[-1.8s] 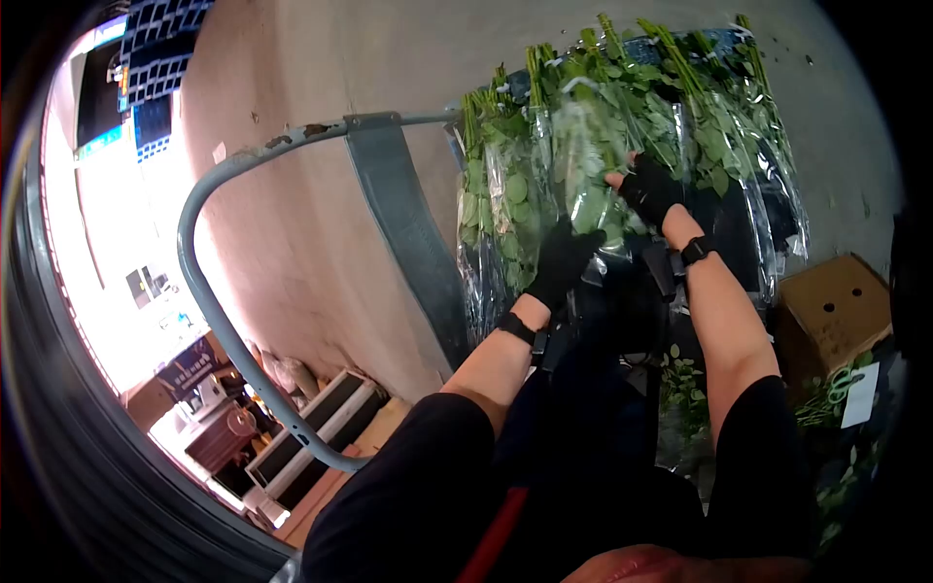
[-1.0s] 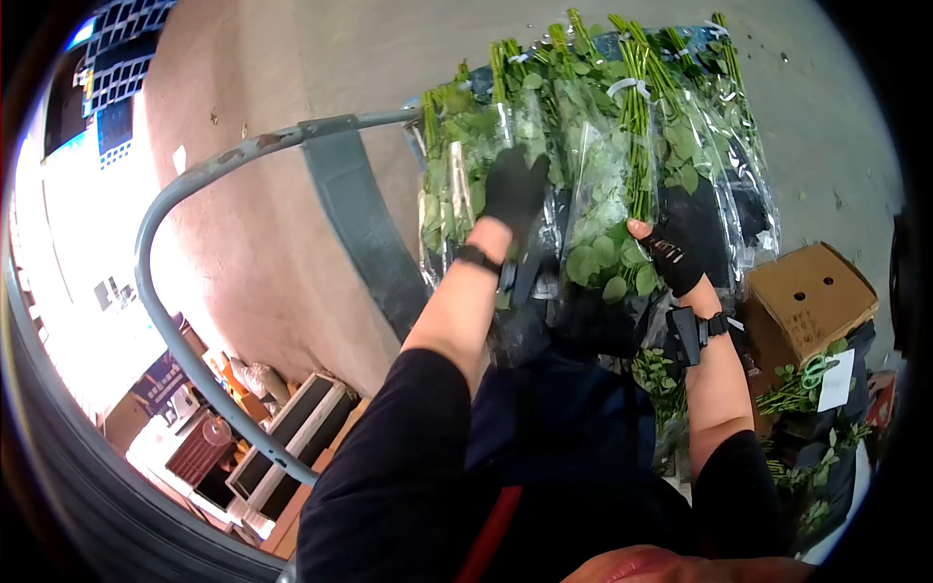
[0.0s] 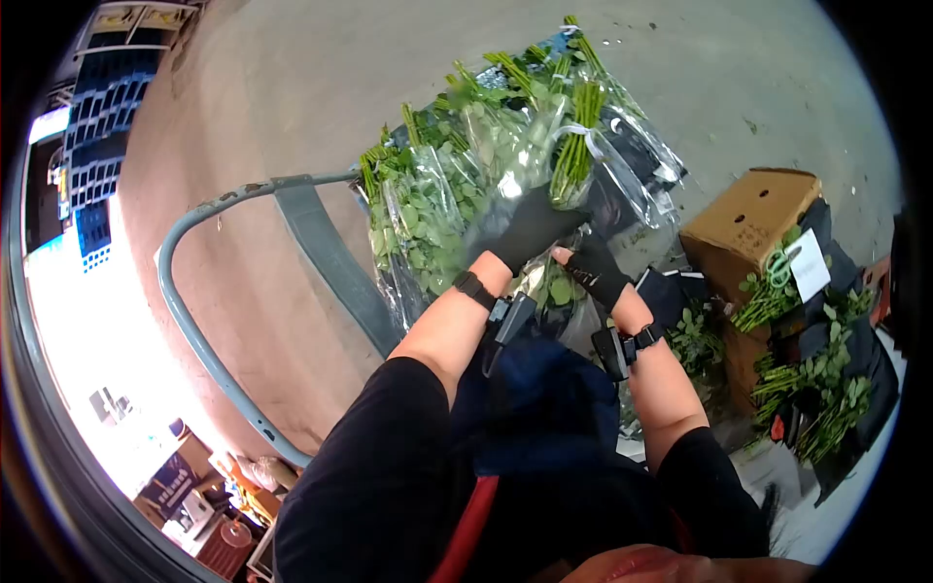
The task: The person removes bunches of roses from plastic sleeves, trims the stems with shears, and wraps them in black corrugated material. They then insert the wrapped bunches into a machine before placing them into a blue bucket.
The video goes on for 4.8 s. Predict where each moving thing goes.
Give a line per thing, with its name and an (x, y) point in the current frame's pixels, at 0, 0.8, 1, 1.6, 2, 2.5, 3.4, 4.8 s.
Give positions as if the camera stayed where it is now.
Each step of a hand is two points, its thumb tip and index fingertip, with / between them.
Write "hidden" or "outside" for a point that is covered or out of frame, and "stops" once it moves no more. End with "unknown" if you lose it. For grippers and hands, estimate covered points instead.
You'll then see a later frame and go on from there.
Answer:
bunch of roses: (566, 211) (515, 194) (556, 217) (538, 268) (590, 332) (614, 330) (672, 412) (719, 376)
clear plastic sleeve: (554, 270) (516, 218) (532, 249) (516, 282) (594, 349) (635, 370) (662, 517) (583, 507)
left hand: (586, 211)/(576, 195) (556, 131)/(537, 124) (611, 185)/(599, 157) (610, 405)/(615, 397) (615, 496)/(619, 492) (640, 509)/(651, 499) outside/(734, 582) unknown
right hand: (553, 253)/(555, 239) (603, 254)/(602, 249) (668, 163)/(667, 169) (683, 521)/(699, 514) (636, 529)/(642, 522) (648, 566)/(658, 560) (685, 570)/(710, 557) (583, 551)/(588, 546)

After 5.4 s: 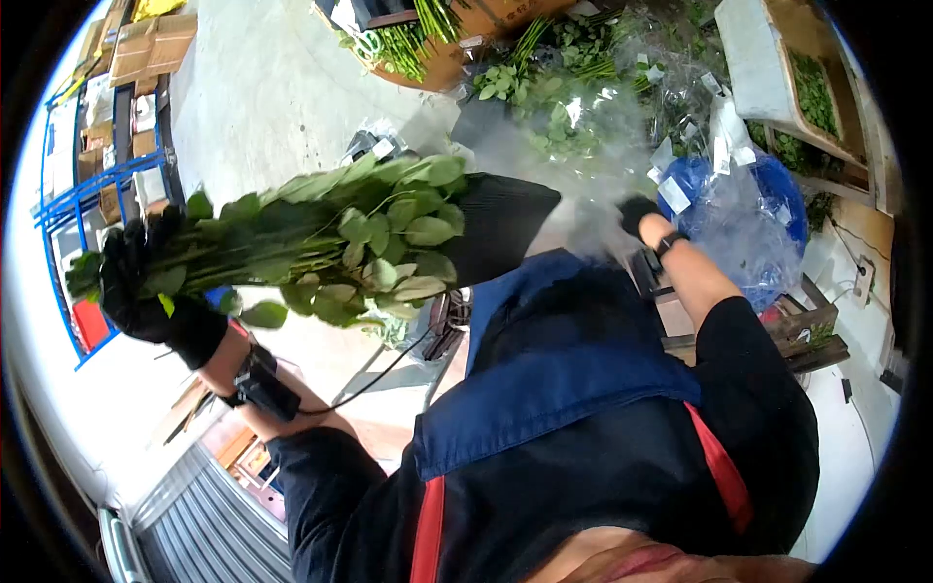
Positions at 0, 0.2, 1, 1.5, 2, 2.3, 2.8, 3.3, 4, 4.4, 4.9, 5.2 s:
bunch of roses: (335, 240) (339, 214) (553, 95) (553, 95) (553, 95) (553, 95) (553, 95) (553, 95) (553, 95) (553, 95) (553, 95) hidden
bunch of roses: (346, 181) (346, 181) (346, 181) (346, 181) (335, 199) (309, 195) (296, 231) (409, 245) (456, 205) (434, 152) (357, 134) (397, 95)
clear plastic sleeve: (576, 168) (613, 204) (673, 74) (673, 74) (673, 74) (673, 74) (673, 74) (673, 74) (673, 74) hidden hidden hidden
clear plastic sleeve: hidden hidden (378, 165) (378, 165) (364, 177) (336, 177) (316, 249) (351, 284) (380, 236) (416, 238) (685, 238) (740, 245)
clear plastic sleeve: hidden hidden hidden (357, 215) (343, 231) (308, 245) hidden hidden hidden hidden (393, 231) (448, 236)
left hand: (116, 275)/(122, 227) (159, 188)/(180, 143) (366, 224)/(363, 222) (334, 213)/(327, 215) (316, 237)/(324, 238) (276, 249)/(281, 239) (251, 253)/(240, 241) (425, 252)/(412, 224) (535, 220)/(526, 190) (406, 116)/(409, 95) (249, 147)/(246, 130) (285, 108)/(293, 82)
right hand: (613, 216)/(611, 205) (646, 248)/(641, 225) (495, 128)/(503, 121) (328, 188)/(323, 175) (322, 206)/(322, 199) (283, 209)/(283, 193) (293, 232)/(278, 217) (487, 85)/(504, 95) (760, 277)/(775, 263) (501, 223)/(473, 182) (689, 259)/(686, 237) (457, 206)/(421, 171)

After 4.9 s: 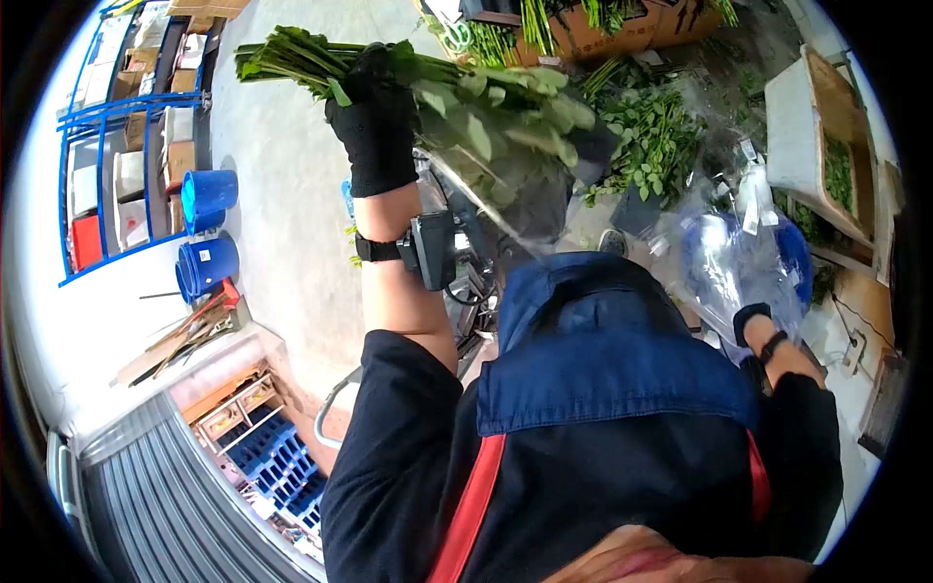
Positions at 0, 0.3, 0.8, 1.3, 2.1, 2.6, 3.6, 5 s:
bunch of roses: (466, 105) (511, 83) (582, 113) (525, 73) (590, 104) (630, 145) stops
bunch of roses: (405, 216) (405, 216) (405, 216) (405, 216) (405, 216) (405, 216) (397, 188) (393, 197)
clear plastic sleeve: (722, 270) (780, 266) (780, 266) (780, 266) (780, 266) hidden hidden hidden
clear plastic sleeve: (503, 197) (564, 210) (610, 224) (662, 257) (710, 159) hidden hidden hidden
clear plastic sleeve: hidden hidden hidden hidden hidden (373, 196) (350, 203) (353, 232)
clear plastic sleeve: hidden hidden hidden hidden hidden hidden (401, 205) (394, 232)
left hand: (395, 68)/(393, 52) (464, 44)/(473, 27) (544, 45)/(554, 40) outside (703, 82)/(690, 42) (395, 225)/(393, 227) (361, 225)/(367, 224) (301, 202)/(308, 199)
right hand: (718, 291)/(717, 273) (584, 185)/(562, 146) (642, 224)/(641, 213) (710, 347)/(710, 341) (611, 189)/(613, 175) (549, 171)/(553, 172) (350, 186)/(354, 178) (365, 218)/(344, 215)

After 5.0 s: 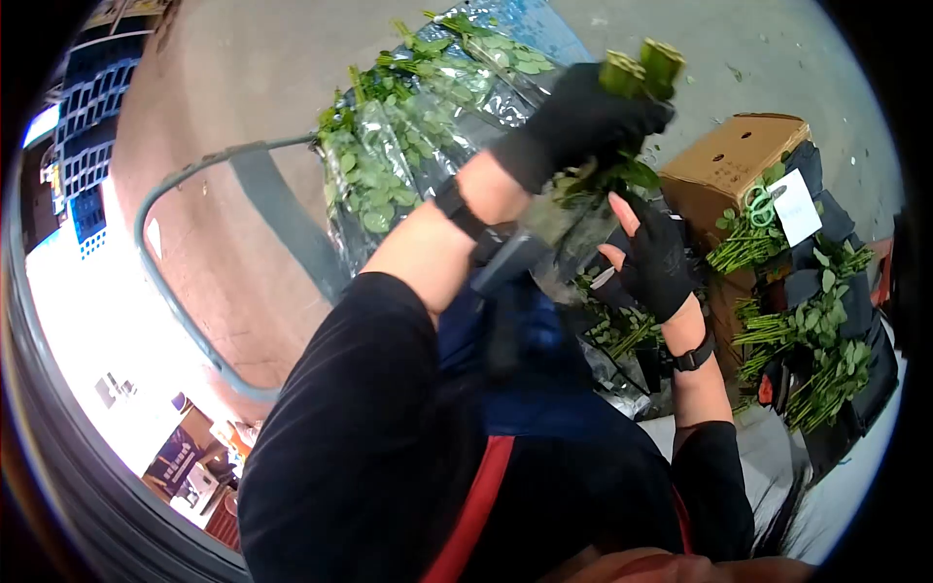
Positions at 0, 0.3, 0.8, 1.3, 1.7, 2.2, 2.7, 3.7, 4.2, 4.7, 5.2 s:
bunch of roses: (598, 182) (648, 397) (662, 486) (668, 530) (662, 499) (701, 484) (755, 181) (676, 210) (636, 332) (625, 371) (620, 382)
clear plastic sleeve: (590, 248) (627, 358) (611, 450) (596, 469) stops
clear plastic sleeve: (561, 240) (597, 317) (632, 408) (649, 468) (610, 463) hidden hidden hidden hidden hidden hidden
mint green shears: (764, 203) (764, 203) (764, 203) (764, 203) (764, 203) (764, 203) (764, 203) (701, 250) (640, 364) (612, 392) (612, 403)
left hand: (664, 119)/(654, 116) (749, 350)/(741, 316) (727, 444)/(726, 437) (707, 522)/(725, 523) (715, 497)/(744, 496) (833, 454)/(852, 420) (683, 194)/(684, 175) (598, 194)/(603, 180) (577, 296)/(585, 282) (583, 334)/(591, 322) (580, 351)/(593, 336)
right hand: (610, 249)/(614, 200) (606, 405)/(607, 402) (579, 477)/(582, 468) (628, 508)/(642, 502) (560, 513)/(567, 504) (682, 436)/(721, 386) (722, 222)/(728, 212) (704, 267)/(721, 251) (643, 372)/(654, 366) (613, 402)/(624, 397) (617, 403)/(614, 406)

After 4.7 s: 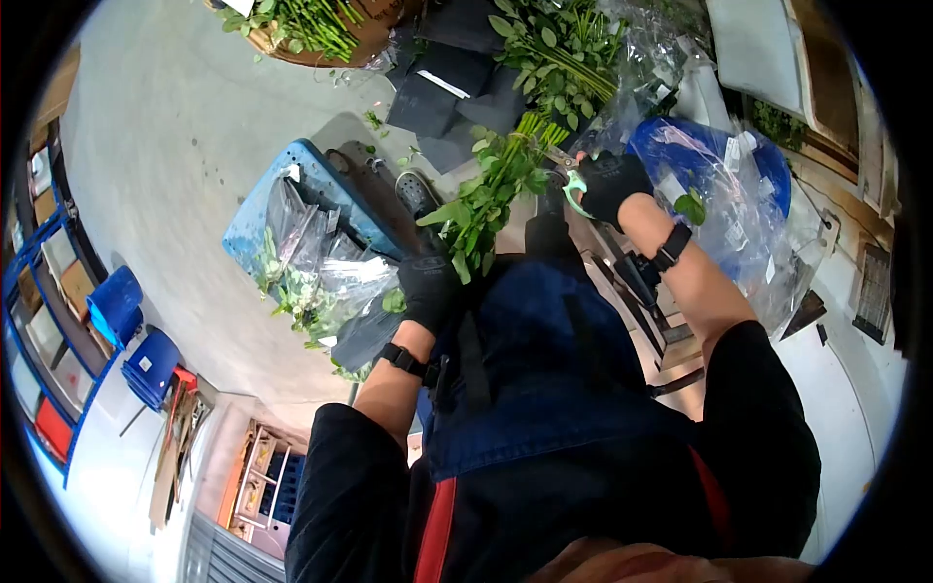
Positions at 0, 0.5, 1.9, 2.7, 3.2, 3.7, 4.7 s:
bunch of roses: (481, 211) (493, 220) (492, 219) (497, 217) (504, 213) (511, 214) (541, 50)
mint green shears: (574, 181) (626, 153) (582, 189) (593, 183) (580, 173) (597, 166) (712, 228)
left hand: (444, 256)/(434, 240) (464, 262)/(450, 239) (462, 251)/(452, 216) (462, 249)/(455, 220) (477, 246)/(471, 210) (483, 246)/(481, 204) (564, 73)/(560, 36)
right hand: (581, 189)/(588, 158) (617, 153)/(630, 149) (590, 200)/(596, 178) (599, 192)/(604, 167) (585, 182)/(588, 165) (604, 178)/(596, 153) (709, 233)/(715, 223)

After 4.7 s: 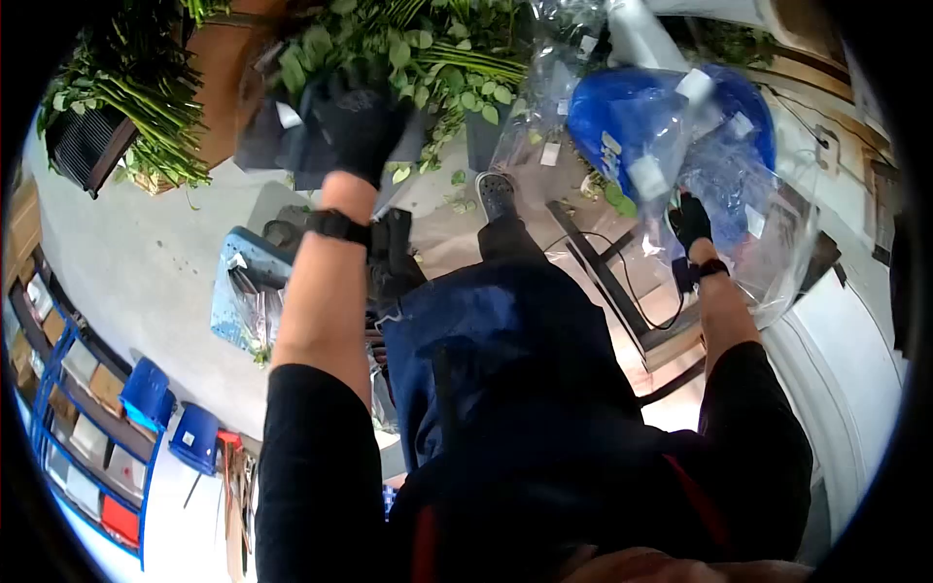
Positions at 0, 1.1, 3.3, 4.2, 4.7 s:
bunch of roses: (386, 73) (420, 24) stops
bunch of roses: (252, 303) (252, 303) (252, 303) (275, 266) (259, 361)
bunch of roses: hidden (252, 363) (270, 392) (291, 310) (218, 450)
mint green shears: (676, 204) (194, 235) (152, 171) stops
left hand: (400, 101)/(373, 61) (336, 359)/(334, 349) (295, 384)/(281, 374) (287, 308)/(285, 305) (204, 439)/(199, 428)
right hand: (677, 206)/(684, 189) (185, 248)/(171, 230) (287, 382)/(263, 360) (266, 276)/(264, 267) (242, 403)/(222, 388)

